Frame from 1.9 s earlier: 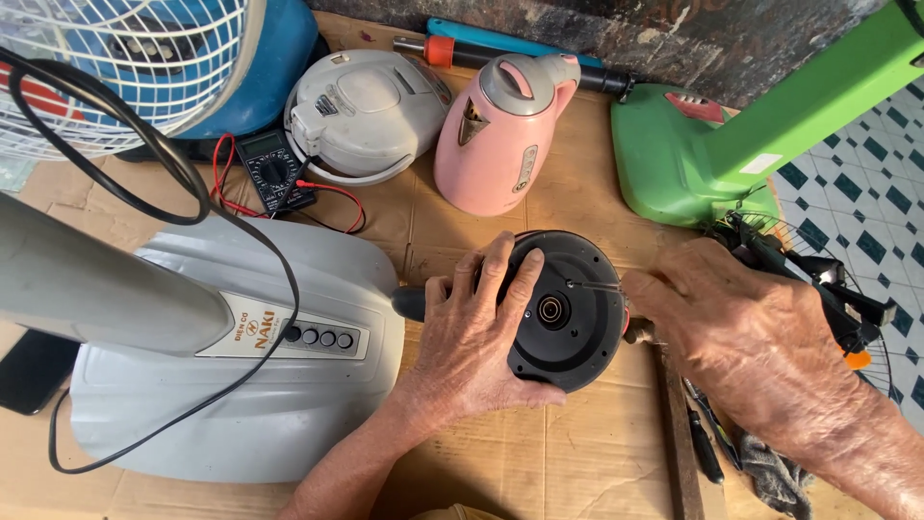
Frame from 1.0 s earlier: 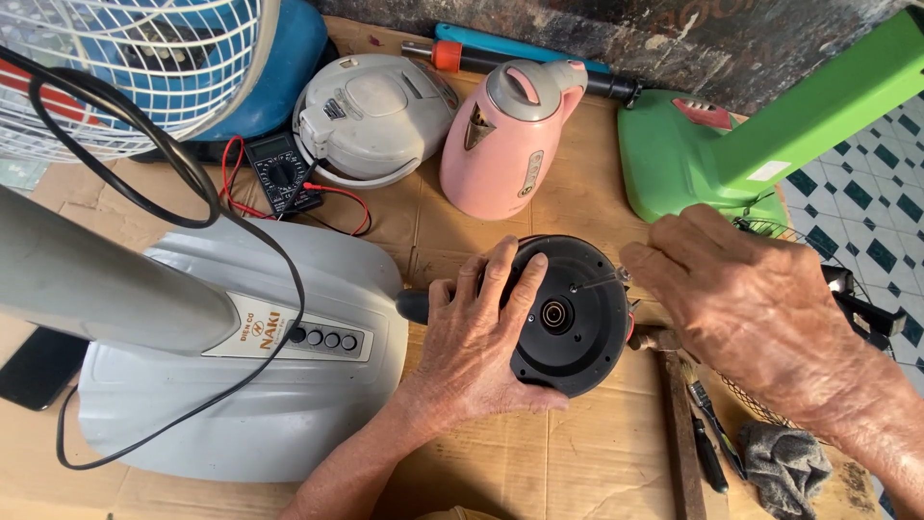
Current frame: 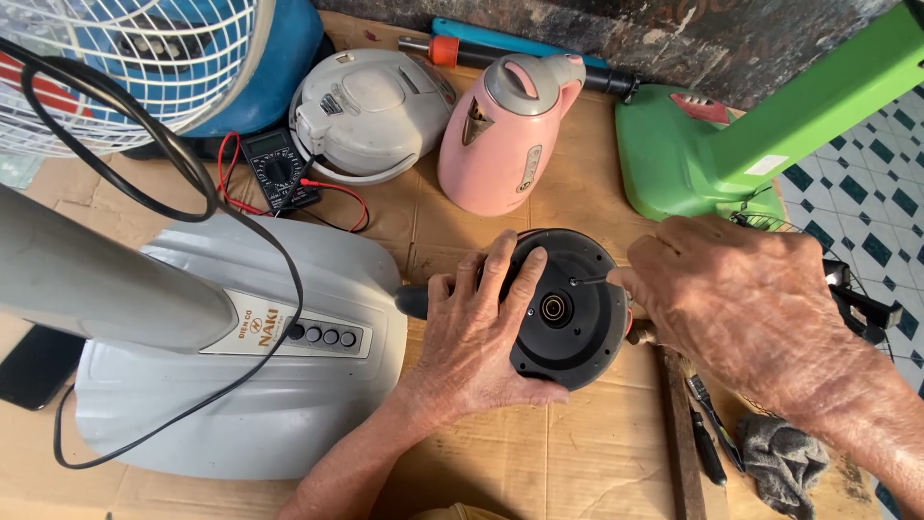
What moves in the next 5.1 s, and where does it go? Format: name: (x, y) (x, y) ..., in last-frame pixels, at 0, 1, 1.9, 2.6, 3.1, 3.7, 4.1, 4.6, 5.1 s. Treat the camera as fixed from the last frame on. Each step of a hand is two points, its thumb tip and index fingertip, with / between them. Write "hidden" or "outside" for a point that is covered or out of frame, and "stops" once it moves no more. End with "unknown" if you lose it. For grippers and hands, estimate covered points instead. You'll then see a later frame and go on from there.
thin clear-handled screwdriver: (601, 280) (631, 282) (626, 282) (624, 280) (619, 280) (590, 282) (617, 283) (595, 277) (624, 289)
right hand: (624, 266)/(672, 286) (661, 281)/(662, 262) (702, 275)/(678, 277) (719, 258)/(677, 270) (709, 261)/(690, 298) (636, 252)/(632, 274) (707, 259)/(669, 278) (665, 240)/(648, 276) (666, 293)/(694, 313)

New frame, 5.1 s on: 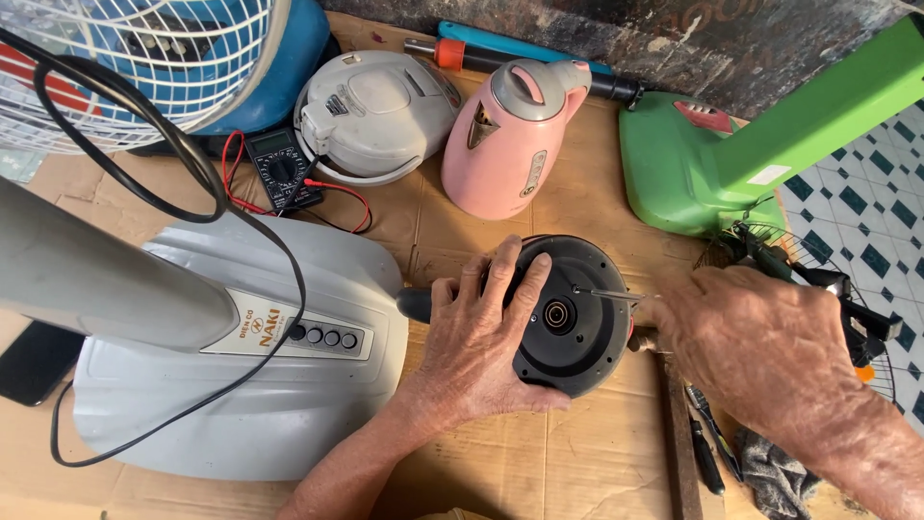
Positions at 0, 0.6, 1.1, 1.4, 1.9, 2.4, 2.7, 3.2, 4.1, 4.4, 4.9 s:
thin clear-handled screwdriver: (627, 296) (610, 301) (614, 286) (614, 294) (593, 291) (613, 294) (599, 291) (608, 293) (624, 293) (611, 293) (595, 291)
right hand: (669, 301)/(697, 322) (683, 292)/(673, 333) (649, 307)/(679, 302) (700, 312)/(662, 297) (637, 276)/(637, 298) (691, 284)/(664, 304) (650, 273)/(650, 308) (655, 293)/(652, 293) (714, 303)/(682, 298) (684, 276)/(663, 302) (663, 287)/(652, 321)

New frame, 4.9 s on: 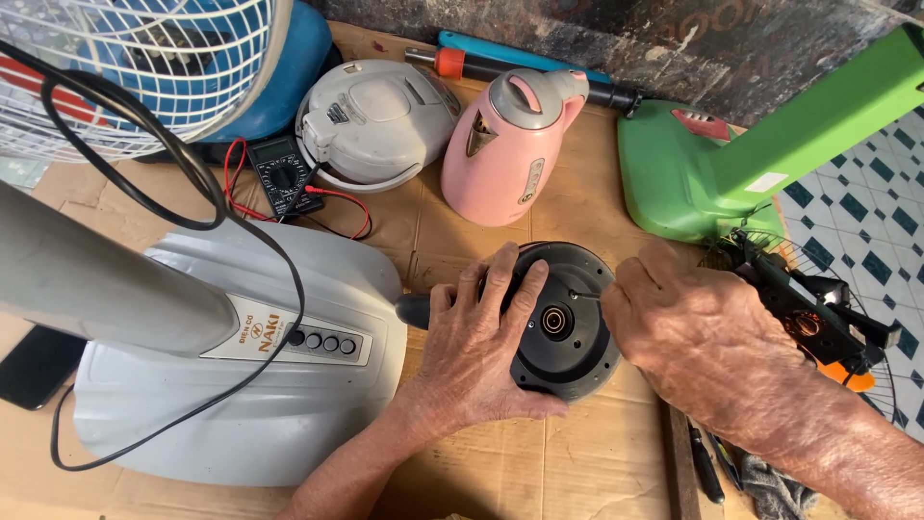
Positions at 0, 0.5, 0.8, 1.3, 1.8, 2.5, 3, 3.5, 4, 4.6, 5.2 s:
thin clear-handled screwdriver: (591, 296) (610, 300) (600, 296) (596, 297) (601, 298) (590, 295) (618, 299) (600, 300) (597, 295) (605, 296) (620, 293)
left hand: (567, 415)/(541, 265) (573, 414)/(541, 266) (567, 414)/(540, 269) (563, 415)/(541, 268) (571, 414)/(541, 268) (561, 414)/(541, 268) (564, 413)/(541, 267) (566, 413)/(541, 269) (571, 417)/(540, 267) (552, 425)/(521, 257) (555, 423)/(515, 254)
right hand: (658, 292)/(647, 326) (688, 300)/(660, 314) (646, 279)/(650, 300) (640, 288)/(641, 298) (655, 284)/(649, 304) (648, 272)/(645, 299) (702, 285)/(684, 318) (652, 284)/(647, 301) (657, 272)/(641, 284) (682, 274)/(668, 309) (696, 289)/(683, 301)

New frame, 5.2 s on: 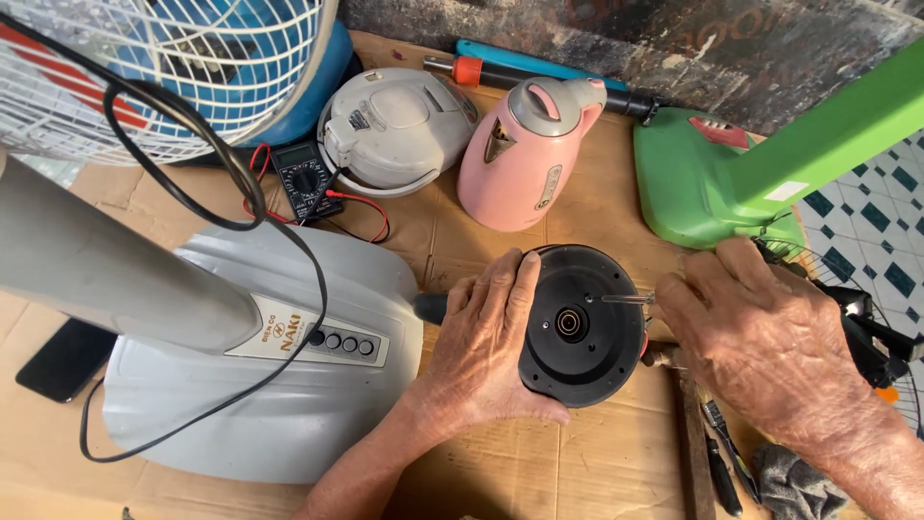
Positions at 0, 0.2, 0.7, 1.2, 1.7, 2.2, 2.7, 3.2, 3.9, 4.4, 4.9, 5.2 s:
electric kettle with black base and handle: (567, 324) (565, 320) (567, 307) (581, 299) (588, 305) (588, 314) (597, 329) (594, 328) (593, 338) (584, 326) (570, 312) (562, 307)
thin clear-handled screwdriver: (635, 299) (626, 298) (636, 289) (640, 283) (623, 278) (641, 313) (646, 307) (672, 324) (673, 322) (700, 332) (664, 344) (734, 341)
left hand: (569, 428)/(531, 259) (558, 423)/(525, 255) (567, 405)/(532, 241) (575, 383)/(565, 234) (582, 396)/(573, 238) (578, 405)/(575, 245) (586, 418)/(593, 262) (588, 420)/(593, 261) (579, 424)/(587, 273) (573, 415)/(568, 257) (560, 403)/(543, 247) (555, 398)/(532, 244)
right hand: (713, 296)/(699, 308) (689, 306)/(688, 304) (684, 260)/(696, 288) (700, 239)/(699, 270) (669, 264)/(715, 273) (716, 297)/(712, 322) (683, 298)/(746, 319) (725, 313)/(730, 347) (731, 331)/(746, 350) (699, 342)/(722, 345) (678, 360)/(678, 351) (736, 367)/(741, 348)

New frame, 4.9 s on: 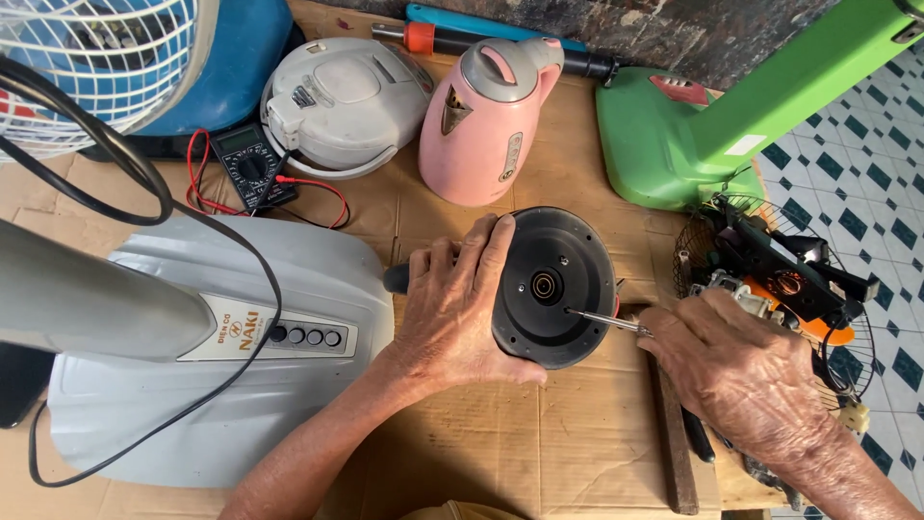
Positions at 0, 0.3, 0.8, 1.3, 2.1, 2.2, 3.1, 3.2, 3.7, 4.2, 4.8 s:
electric kettle with black base and handle: (541, 286) (534, 281) (536, 261) (534, 272) stops
thin clear-handled screwdriver: (621, 324) (696, 310) (602, 364) (617, 377) stops
black kettle lid with red trim: (618, 298) (618, 298) (618, 298) (618, 298) (611, 336) (602, 349) (592, 370) (590, 373) (595, 384) (586, 384) (631, 331)
left hand: (537, 379)/(506, 222) (532, 375)/(495, 220) (559, 340)/(492, 205) (549, 362)/(502, 224) (555, 445)/(542, 411) (553, 413)/(543, 390) (550, 373)/(556, 368) (549, 374)/(563, 361) (554, 376)/(569, 342) (552, 399)/(564, 339) (548, 389)/(542, 330)
right hand: (649, 326)/(648, 317) (705, 328)/(709, 308) (600, 371)/(601, 363) (612, 322)/(627, 306) (608, 335)/(620, 311) (606, 347)/(618, 322) (583, 383)/(618, 367) (577, 389)/(605, 370) (592, 407)/(596, 407) (601, 399)/(605, 370) (612, 339)/(641, 310)

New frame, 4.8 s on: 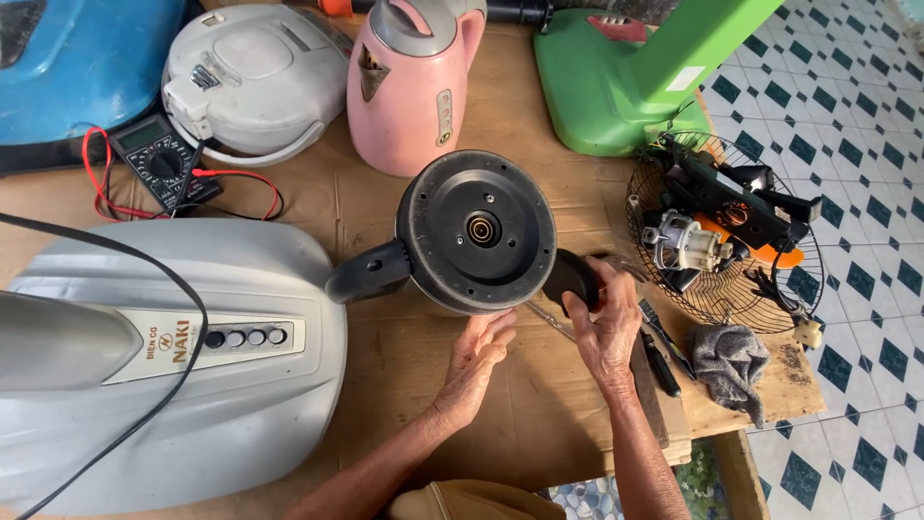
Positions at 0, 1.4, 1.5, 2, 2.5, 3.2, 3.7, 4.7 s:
black kettle lid with red trim: (572, 280) (541, 337) (539, 332) (542, 318) (571, 295) (540, 318) (534, 321) (602, 272)
left hand: (506, 350)/(496, 292) (523, 345)/(521, 332) (520, 338)/(511, 315) (515, 329)/(522, 341) (513, 333)/(528, 341) (517, 335)/(516, 321) (515, 340)/(511, 318) (513, 357)/(521, 351)
right hand: (566, 292)/(591, 259) (538, 308)/(511, 329) (557, 289)/(518, 315) (570, 315)/(562, 325) (595, 289)/(585, 311) (555, 337)/(569, 366) (561, 342)/(581, 301) (613, 277)/(604, 266)

